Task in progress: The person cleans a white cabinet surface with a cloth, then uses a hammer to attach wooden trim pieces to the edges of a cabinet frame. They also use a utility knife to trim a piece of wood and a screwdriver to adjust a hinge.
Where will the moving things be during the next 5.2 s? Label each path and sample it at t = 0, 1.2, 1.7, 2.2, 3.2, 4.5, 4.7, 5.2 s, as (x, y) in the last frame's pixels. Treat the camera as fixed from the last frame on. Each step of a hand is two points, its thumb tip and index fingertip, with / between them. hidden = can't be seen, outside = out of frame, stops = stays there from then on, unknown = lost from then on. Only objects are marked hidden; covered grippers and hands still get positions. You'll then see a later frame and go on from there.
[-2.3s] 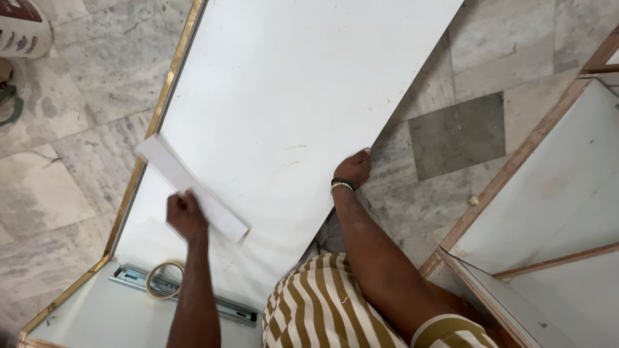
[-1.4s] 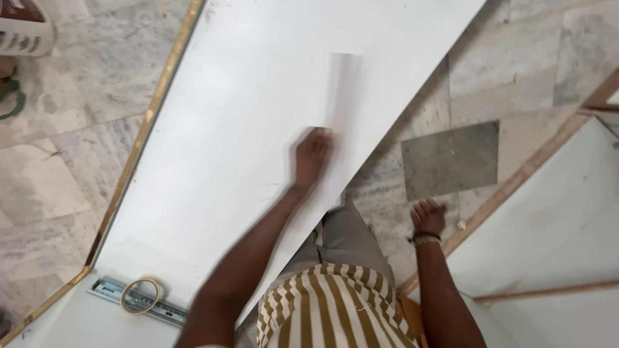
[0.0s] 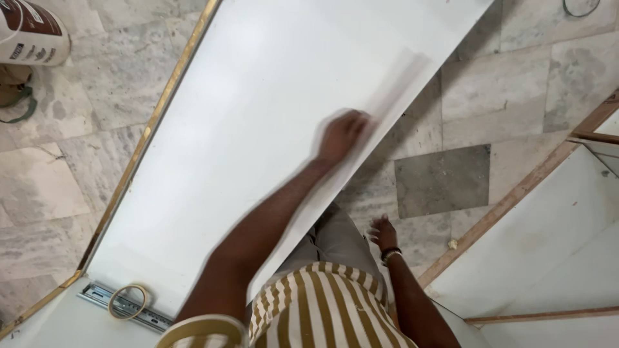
white laminate strip: (382, 111) (358, 219) (390, 204) (417, 92) outside (253, 142) (256, 71) outside
left hand: (364, 125)/(365, 125) (251, 251)/(253, 247) (270, 270)/(268, 263) (304, 87)/(263, 77) (288, 55)/(252, 55) (250, 135)/(246, 129) (254, 68)/(252, 75) outside
right hand: (385, 211)/(372, 217) (371, 249)/(373, 240) (357, 214)/(360, 211) (438, 130)/(439, 143) outside/(376, 19) (432, 73)/(431, 89) (413, 80)/(422, 99) (414, 80)/(427, 100)

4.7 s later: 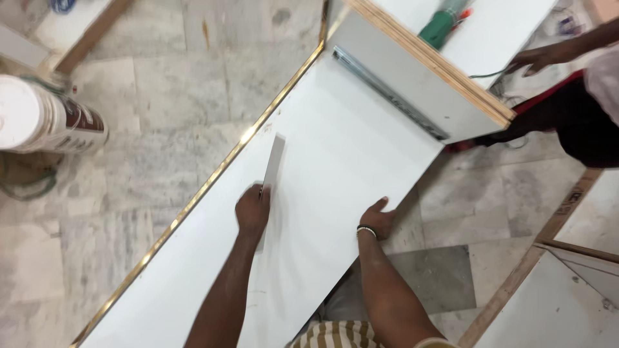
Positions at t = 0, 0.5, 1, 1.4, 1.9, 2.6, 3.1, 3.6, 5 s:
white laminate strip: (268, 189) (314, 106) (249, 257) (267, 269) (365, 234) (335, 110) (327, 138) (288, 172) (274, 223)
left hand: (267, 187)/(265, 191) (320, 105)/(320, 105) (247, 258)/(247, 262) (264, 270)/(265, 277) (240, 247)/(189, 251) (240, 236)/(177, 253) (239, 238)/(176, 254) (239, 234)/(176, 250) (240, 251)/(204, 254)
right hand: (384, 200)/(392, 213) (385, 200)/(396, 214) (382, 223)/(395, 218) (282, 301)/(282, 291) (370, 251)/(378, 239) (335, 120)/(346, 101) (323, 146)/(329, 125) (293, 184)/(291, 171) (280, 220)/(274, 219)

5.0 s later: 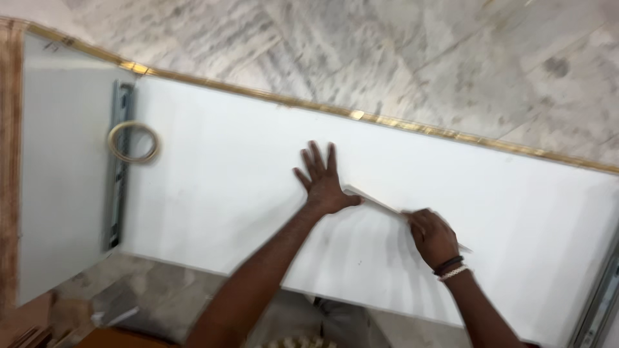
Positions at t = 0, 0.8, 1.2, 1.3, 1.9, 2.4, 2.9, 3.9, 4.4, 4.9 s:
white laminate strip: (404, 217) (319, 153) (342, 158) (365, 143) outside (238, 249) (199, 263) outside outside outside
flat metal file: hidden hidden hidden hidden (7, 244) (7, 244) (7, 244) (7, 244) outside outside
left hand: (360, 201)/(328, 159) (198, 168)/(186, 156) (195, 169)/(185, 156) (197, 168)/(186, 154) (218, 277)/(199, 248) outside/(16, 343) (65, 253)/(32, 242) outside outside outside
right hand: (413, 224)/(408, 215) (322, 153)/(313, 146) (356, 180)/(351, 171) (369, 173)/(360, 159) outside (206, 305)/(227, 292) (199, 288)/(210, 288) (23, 243)/(43, 238) outside outside

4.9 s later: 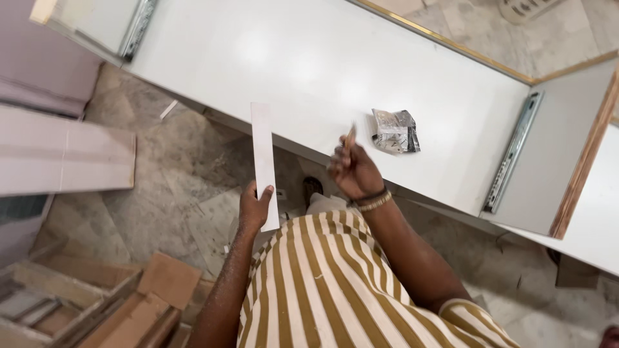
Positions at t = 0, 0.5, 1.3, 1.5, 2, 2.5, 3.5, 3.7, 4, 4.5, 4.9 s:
white laminate strip: (264, 166) (278, 97) (278, 73) stops
flat metal file: (349, 140) (409, 173) (284, 151) (288, 155) (314, 219) (384, 282) (580, 198) (576, 203) (584, 187) (575, 200) (578, 194)
small white packet with blue label: (311, 177) (265, 188) (265, 188) (265, 188) (265, 188) hidden hidden hidden hidden hidden hidden
left hand: (272, 188)/(271, 186) (269, 116)/(267, 101) (286, 164)/(295, 165) (284, 168)/(295, 169) (309, 210)/(317, 209) (391, 235)/(382, 236) (574, 166)/(550, 168) (563, 168)/(539, 168) (569, 156)/(545, 158) (565, 166)/(538, 167) (566, 160)/(543, 163)
right hand: (356, 144)/(346, 144) (366, 208)/(354, 201) (275, 186)/(277, 188) (269, 183)/(270, 189) (297, 236)/(311, 225) (363, 300)/(381, 294) (575, 245)/(561, 259) (573, 245)/(563, 262) (575, 235)/(566, 248) (568, 245)/(562, 261) (570, 241)/(565, 257)

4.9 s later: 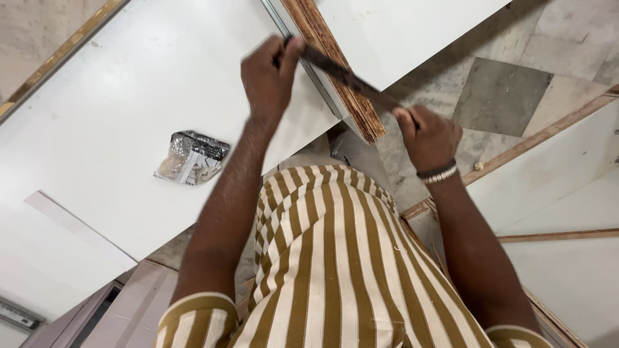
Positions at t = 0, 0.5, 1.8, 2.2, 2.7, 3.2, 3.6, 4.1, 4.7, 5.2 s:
flat metal file: (346, 77) (349, 98) (447, 119) (418, 109) (357, 127) (398, 103) (374, 86) (363, 74) (414, 113) (395, 104)
left hand: (302, 47)/(294, 65) (305, 70)/(298, 86) (357, 115)/(340, 132) (349, 104)/(343, 119) (326, 96)/(327, 115) (334, 65)/(278, 9) (346, 100)/(309, 34) (353, 128)/(350, 130) (363, 148)/(363, 161) (352, 150)/(349, 174)
right hand: (398, 112)/(411, 126) (397, 128)/(405, 140) (449, 167)/(437, 179) (419, 173)/(418, 167) (377, 180)/(388, 159) (395, 173)/(417, 147) (369, 156)/(387, 130) (352, 156)/(368, 123) (427, 83)/(422, 84) (419, 65)/(407, 72)

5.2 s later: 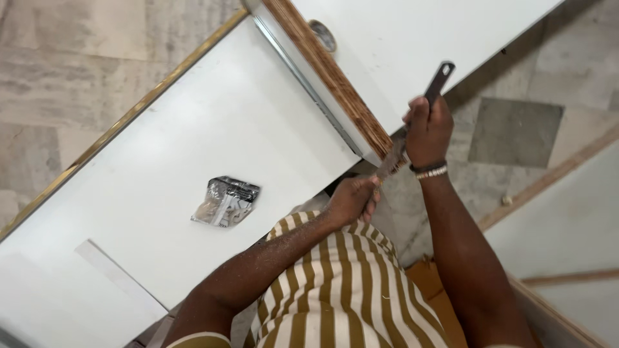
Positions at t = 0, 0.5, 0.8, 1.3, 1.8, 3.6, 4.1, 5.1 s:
flat metal file: (408, 130) (403, 120) (402, 151) (456, 210) (471, 226) hidden hidden hidden
left hand: (374, 176)/(373, 199) (367, 166)/(367, 190) (360, 190)/(365, 213) (364, 152)/(359, 164) (387, 204)/(380, 213) outside outside outside
right hand: (424, 95)/(415, 103) (417, 84)/(408, 94) (425, 119)/(414, 123) (495, 181)/(476, 177) (471, 228)/(453, 227) outside outside outside

